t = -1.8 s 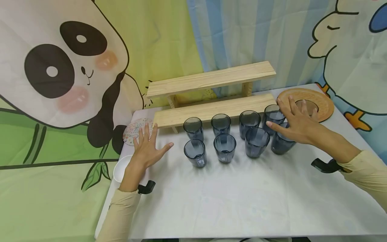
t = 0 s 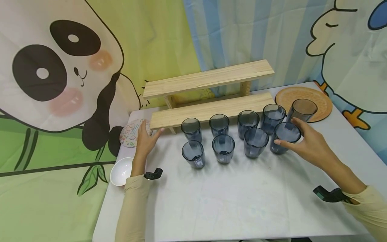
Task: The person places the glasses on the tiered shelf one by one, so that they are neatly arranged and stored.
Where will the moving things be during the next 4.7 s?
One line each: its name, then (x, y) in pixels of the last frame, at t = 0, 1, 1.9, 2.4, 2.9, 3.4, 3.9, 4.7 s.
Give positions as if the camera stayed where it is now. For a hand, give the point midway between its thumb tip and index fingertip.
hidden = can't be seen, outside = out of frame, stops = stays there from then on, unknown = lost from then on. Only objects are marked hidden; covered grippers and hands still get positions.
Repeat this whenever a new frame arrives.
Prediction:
blue translucent glass: (284, 138) (284, 138) (284, 138) (284, 138) (285, 136) (286, 130) (287, 118) (280, 91)
right hand: (285, 129) (283, 138) (283, 138) (283, 138) (283, 136) (284, 131) (285, 120) (278, 92)

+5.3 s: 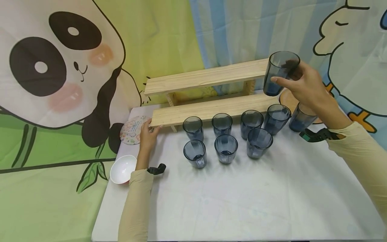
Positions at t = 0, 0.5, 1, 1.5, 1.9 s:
blue translucent glass: (280, 73) (276, 60) (273, 52) (270, 48) (269, 49)
right hand: (276, 73) (272, 60) (271, 52) (268, 47) (267, 46)

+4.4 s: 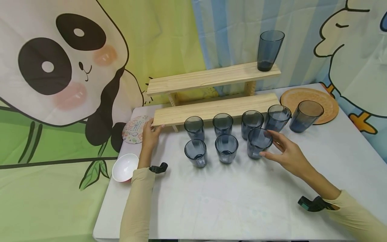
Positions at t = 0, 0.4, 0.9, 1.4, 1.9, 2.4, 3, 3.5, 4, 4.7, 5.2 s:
blue translucent glass: (259, 143) (259, 144) (259, 144) (258, 144) (258, 141) (259, 130) (259, 96) (252, 73) (246, 59) (244, 55) (243, 55)
right hand: (264, 142) (257, 144) (257, 144) (257, 144) (256, 142) (257, 132) (255, 98) (249, 74) (243, 60) (240, 53) (239, 53)

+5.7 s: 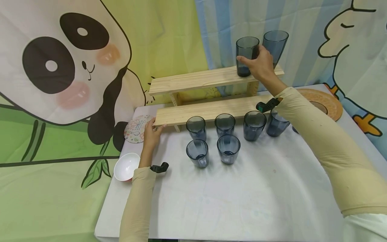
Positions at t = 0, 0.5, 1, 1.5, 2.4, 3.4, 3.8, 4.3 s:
blue translucent glass: (229, 149) (229, 149) (229, 149) (229, 149) (229, 150) (229, 148) (230, 144) (234, 117)
right hand: (243, 51) (248, 53) (249, 76) (235, 131) (226, 151) (226, 151) (227, 145) (230, 117)

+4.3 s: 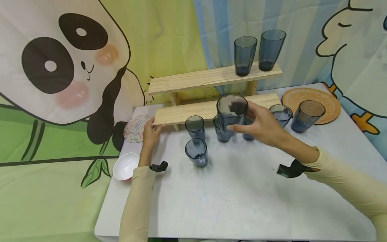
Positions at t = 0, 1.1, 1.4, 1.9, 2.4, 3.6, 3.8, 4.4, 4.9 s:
blue translucent glass: (232, 116) (220, 65) (218, 62) (217, 59) stops
right hand: (227, 116) (218, 67) (216, 63) (214, 55) (216, 52) (216, 81) (207, 113) (197, 151) (194, 153)

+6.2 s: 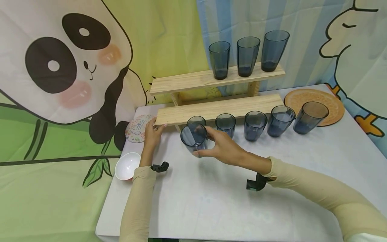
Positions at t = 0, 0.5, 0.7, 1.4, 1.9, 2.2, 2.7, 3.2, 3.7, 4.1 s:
blue translucent glass: (195, 141) (187, 111) (184, 95) (188, 68) (192, 63) (193, 62) stops
right hand: (193, 141) (184, 111) (181, 95) (185, 65) (190, 57) (192, 55) (193, 57) (195, 58) (194, 66) (192, 81)

